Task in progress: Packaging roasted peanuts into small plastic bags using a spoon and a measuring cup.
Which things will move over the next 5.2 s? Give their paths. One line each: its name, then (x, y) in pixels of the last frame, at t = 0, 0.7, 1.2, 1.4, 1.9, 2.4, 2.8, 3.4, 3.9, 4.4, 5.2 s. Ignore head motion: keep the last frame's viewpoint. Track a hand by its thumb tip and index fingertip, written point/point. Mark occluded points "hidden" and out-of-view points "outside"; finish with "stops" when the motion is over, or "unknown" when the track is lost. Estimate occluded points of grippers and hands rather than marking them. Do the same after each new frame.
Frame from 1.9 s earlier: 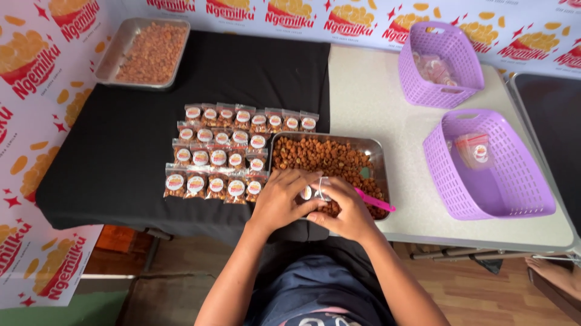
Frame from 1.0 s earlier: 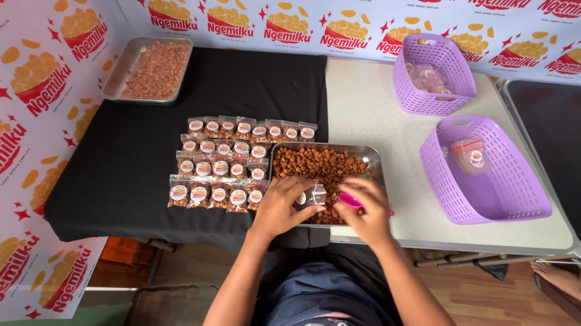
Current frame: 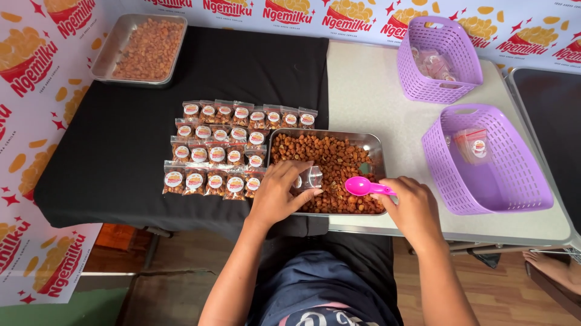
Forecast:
pink plastic measuring spoon: (369, 187) (369, 189) (361, 189) (360, 191) (350, 191) (353, 186) (351, 178) (338, 176) (359, 192) (378, 190) (364, 187)
right hand: (380, 196)/(379, 186) (375, 198)/(375, 188) (362, 197)/(366, 186) (362, 200)/(364, 188) (353, 200)/(355, 188) (356, 196)/(358, 185) (356, 187)/(359, 172) (347, 184)/(341, 178) (362, 200)/(366, 188) (381, 198)/(384, 189) (362, 196)/(367, 187)

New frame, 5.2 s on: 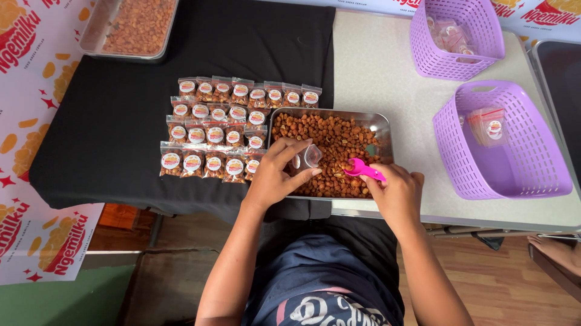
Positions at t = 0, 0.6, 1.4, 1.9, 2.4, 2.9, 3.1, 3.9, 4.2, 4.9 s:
pink plastic measuring spoon: (367, 170) (366, 170) (346, 162) (339, 160) (338, 159) (371, 171) (375, 172) (363, 162) stops
right hand: (365, 179)/(370, 169) (362, 179)/(369, 168) (349, 169)/(354, 156) (344, 168)/(345, 157) (346, 166)/(343, 160) (373, 178)/(378, 169) (377, 179)/(380, 172) (362, 169)/(365, 160) (360, 168)/(363, 159) (365, 171)/(369, 161)

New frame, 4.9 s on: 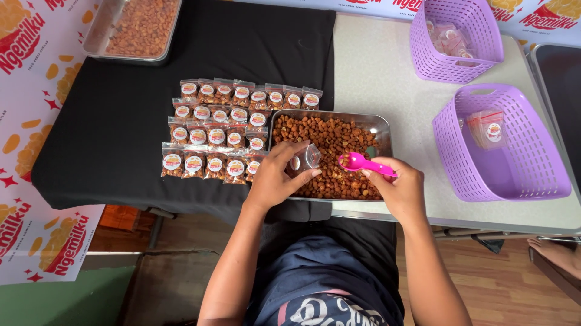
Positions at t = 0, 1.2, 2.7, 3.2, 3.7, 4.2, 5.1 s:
pink plastic measuring spoon: (366, 165) (341, 161) (380, 169) (369, 160) (367, 161) (362, 160) (335, 159)
left hand: (317, 174)/(308, 143) (318, 175)/(308, 145) (315, 165)/(307, 145) (317, 166)/(302, 159) (319, 169)/(305, 153) (318, 170)/(307, 146) (317, 172)/(306, 145)
right hand: (365, 173)/(369, 163) (345, 169)/(344, 157) (383, 174)/(386, 169) (373, 168)/(374, 163) (368, 169)/(371, 161) (361, 169)/(366, 157) (340, 167)/(339, 156)

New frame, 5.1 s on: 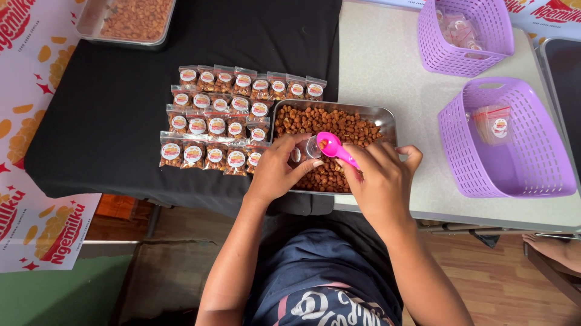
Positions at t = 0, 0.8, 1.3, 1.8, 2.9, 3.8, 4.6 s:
pink plastic measuring spoon: (340, 151) (328, 152) (352, 157) (352, 156) (365, 154) (390, 153) (377, 156)
left hand: (321, 164)/(310, 136) (319, 166)/(298, 149) (322, 174)/(297, 145) (317, 163)/(297, 146) (316, 161)/(300, 142) (315, 162)/(311, 130) (312, 166)/(298, 131)
right hand: (344, 159)/(344, 148) (348, 158)/(331, 158) (355, 163)/(357, 152) (353, 164)/(357, 153) (364, 164)/(370, 154) (394, 162)/(394, 152) (378, 164)/(382, 155)

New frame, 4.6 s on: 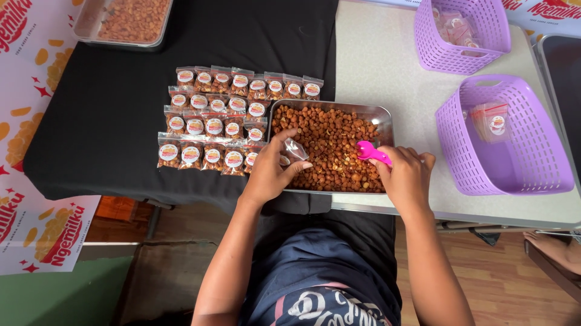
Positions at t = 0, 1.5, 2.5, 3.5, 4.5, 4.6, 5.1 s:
small clear plastic bag: (292, 153) (301, 154) stops
pink plastic measuring spoon: (375, 154) (366, 160) (347, 154) (326, 156) (394, 166) (388, 165) (363, 164)
left hand: (309, 165)/(295, 130) (317, 163)/(301, 131) (318, 167)/(308, 134) (318, 168)/(308, 153) (315, 162)/(302, 151) (318, 164)/(303, 149) (320, 166)/(304, 146)
right hand: (376, 163)/(380, 153) (364, 169)/(368, 159) (349, 163)/(353, 148) (339, 164)/(333, 163) (398, 176)/(401, 166) (393, 176)/(395, 165) (362, 172)/(368, 163)

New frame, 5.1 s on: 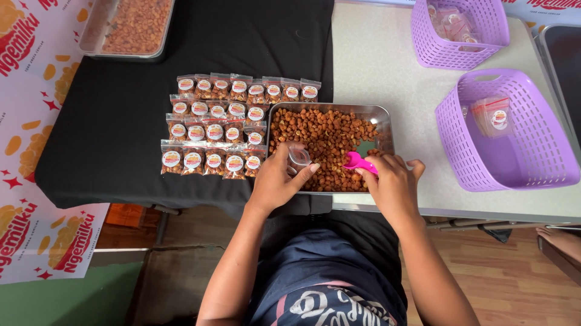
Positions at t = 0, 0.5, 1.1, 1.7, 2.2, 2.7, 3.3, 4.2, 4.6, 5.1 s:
pink plastic measuring spoon: (362, 163) (369, 166) (354, 160) (330, 159) (327, 160) (324, 160) (351, 155) (372, 158) (362, 158) (366, 162)
right hand: (361, 171)/(367, 163) (369, 175)/(376, 167) (355, 169)/(360, 157) (333, 168)/(334, 154) (334, 168)/(333, 157) (331, 167)/(331, 158) (355, 165)/(358, 152) (378, 165)/(379, 159) (360, 166)/(365, 158) (364, 168)/(369, 160)

